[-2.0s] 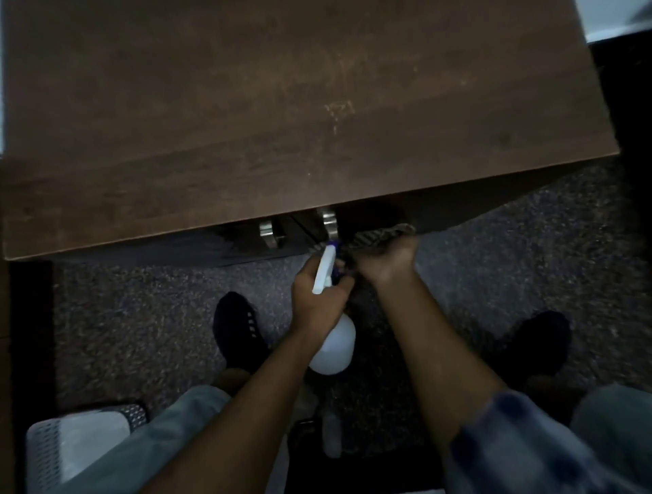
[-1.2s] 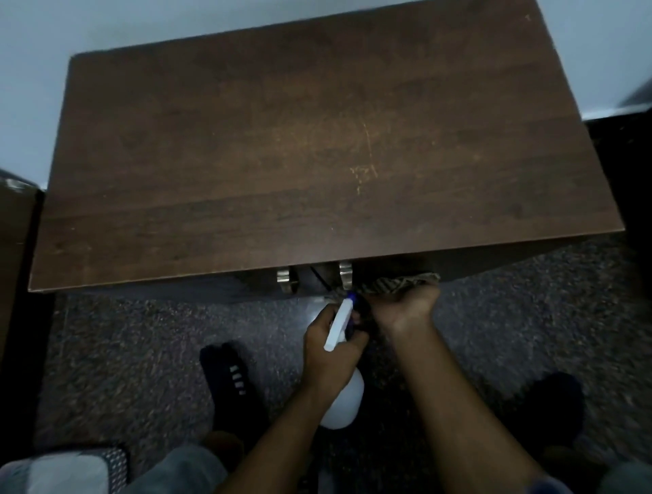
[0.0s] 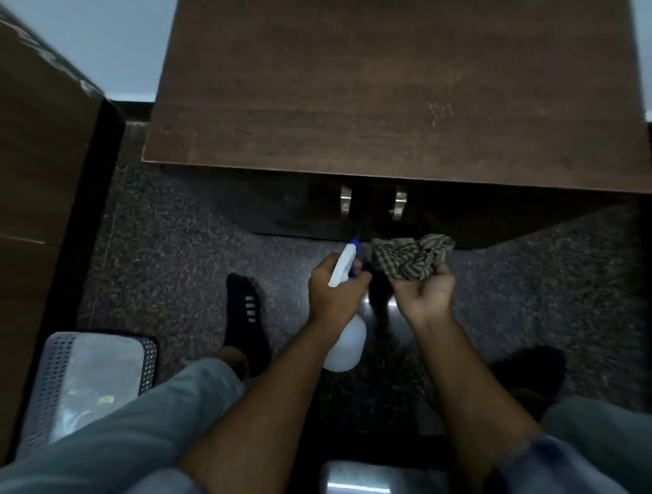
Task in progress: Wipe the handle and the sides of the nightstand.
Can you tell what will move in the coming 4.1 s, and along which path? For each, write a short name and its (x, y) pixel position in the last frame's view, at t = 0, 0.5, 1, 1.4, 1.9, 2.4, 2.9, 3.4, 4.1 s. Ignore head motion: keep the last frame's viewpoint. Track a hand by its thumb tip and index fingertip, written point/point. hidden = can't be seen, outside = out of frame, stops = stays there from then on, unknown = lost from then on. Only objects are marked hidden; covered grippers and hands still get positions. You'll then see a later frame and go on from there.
white spray bottle with blue nozzle: (347, 334) (323, 322) (308, 312) (299, 312) (295, 312) (273, 329) (275, 322) (239, 310) (231, 312)
checked cloth: (410, 256) (362, 222) (340, 237) (323, 228) (326, 216) (347, 158) (334, 198) (267, 183) (197, 196)
left hand: (367, 275)/(365, 265) (335, 265)/(329, 257) (314, 270)/(311, 256) (297, 273)/(292, 269) (291, 266)/(287, 258) (269, 268)/(262, 249) (263, 255)/(263, 250) (224, 255)/(223, 238) (209, 260)/(207, 246)
right hand: (430, 259)/(409, 244) (375, 209)/(357, 202) (362, 226)/(339, 224) (339, 217)/(325, 202) (358, 217)/(342, 202) (334, 181)/(346, 155) (360, 222)/(331, 205) (288, 212)/(258, 193) (221, 231)/(190, 213)

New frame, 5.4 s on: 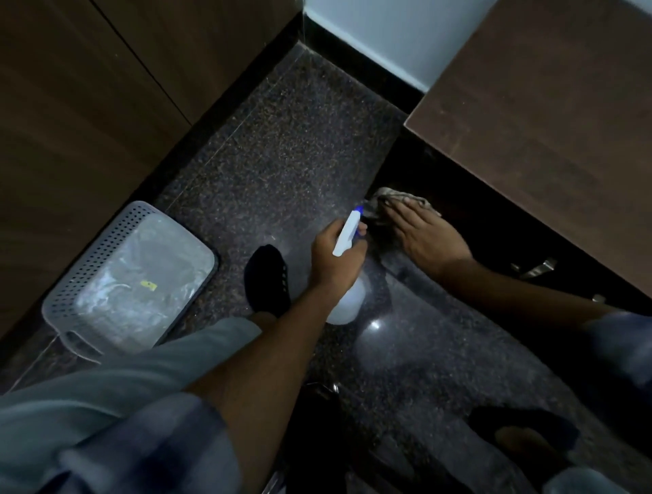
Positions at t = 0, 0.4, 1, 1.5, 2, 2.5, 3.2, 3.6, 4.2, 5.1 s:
white spray bottle with blue nozzle: (348, 297) (352, 281) (346, 296) (350, 299) (351, 294) (371, 327) (359, 311) (380, 311) (395, 324) (455, 381)
checked cloth: (397, 203) (397, 215) (395, 219) (388, 218) (363, 203) (469, 285) (413, 242) (431, 243) (467, 245) (535, 274)
left hand: (357, 242)/(364, 232) (362, 227)/(368, 217) (356, 246)/(360, 243) (357, 254)/(362, 248) (361, 245)/(363, 242) (387, 273)/(394, 270) (368, 266)/(375, 264) (392, 266)/(405, 264) (412, 269)/(431, 251) (487, 315)/(512, 307)
right hand: (401, 230)/(387, 203) (392, 240)/(379, 214) (403, 245)/(387, 223) (394, 238)/(384, 218) (376, 230)/(357, 209) (461, 308)/(450, 284) (470, 267)/(440, 237) unknown

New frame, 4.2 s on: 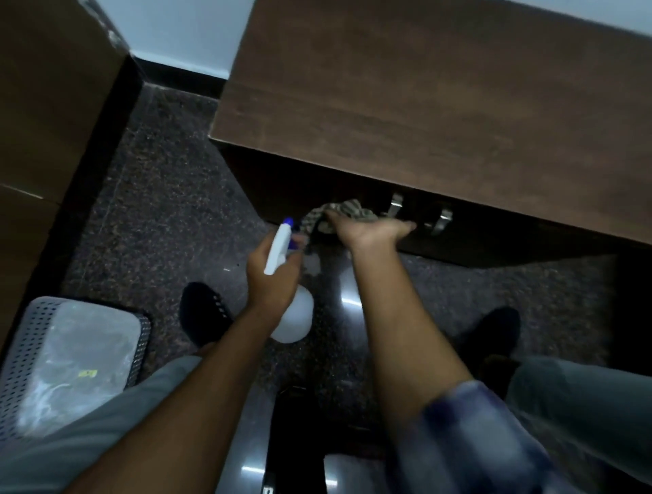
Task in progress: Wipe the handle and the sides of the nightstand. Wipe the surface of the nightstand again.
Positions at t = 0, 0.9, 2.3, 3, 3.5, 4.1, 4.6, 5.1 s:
white spray bottle with blue nozzle: (294, 309) (343, 335) (446, 296) (402, 230) (318, 139) (173, 134) (209, 195) (346, 137)
checked cloth: (338, 212) (385, 215) outside (520, 99) (527, 44) (285, 28) (271, 48) (401, 4)
left hand: (295, 253)/(294, 233) (348, 268)/(360, 253) (473, 207)/(514, 181) (460, 135)/(466, 136) (364, 20)/(364, 30) (207, 13)/(212, 33) (249, 97)/(253, 69) (388, 36)/(411, 23)
right hand: (397, 212)/(359, 215) (410, 206)/(403, 180) outside (486, 96)/(534, 76) (489, 50)/(532, 31) (266, 54)/(280, 22) (246, 109)/(248, 73) (399, 13)/outside

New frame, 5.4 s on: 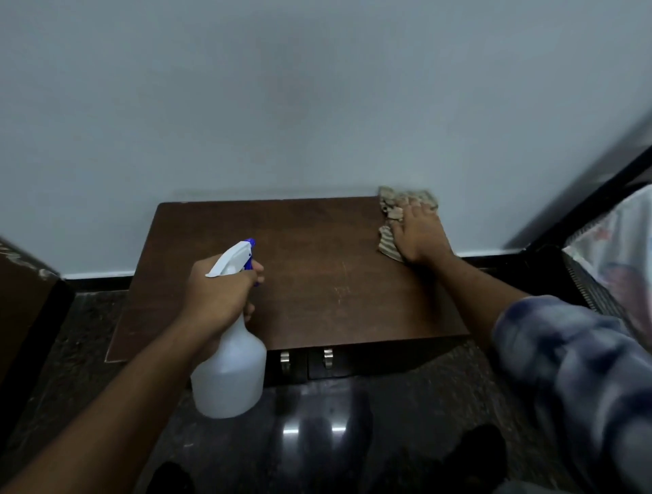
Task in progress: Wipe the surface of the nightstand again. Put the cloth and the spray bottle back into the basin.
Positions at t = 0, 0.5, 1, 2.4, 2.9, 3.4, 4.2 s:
white spray bottle with blue nozzle: (233, 348) (187, 430) outside hidden hidden hidden outside
checked cloth: (402, 216) (340, 291) (128, 325) hidden hidden outside outside
left hand: (247, 277)/(259, 271) (199, 341)/(213, 330) (27, 427)/(39, 401) unknown
right hand: (394, 222)/(405, 204) (314, 308)/(341, 279) (143, 366)/(125, 338) unknown

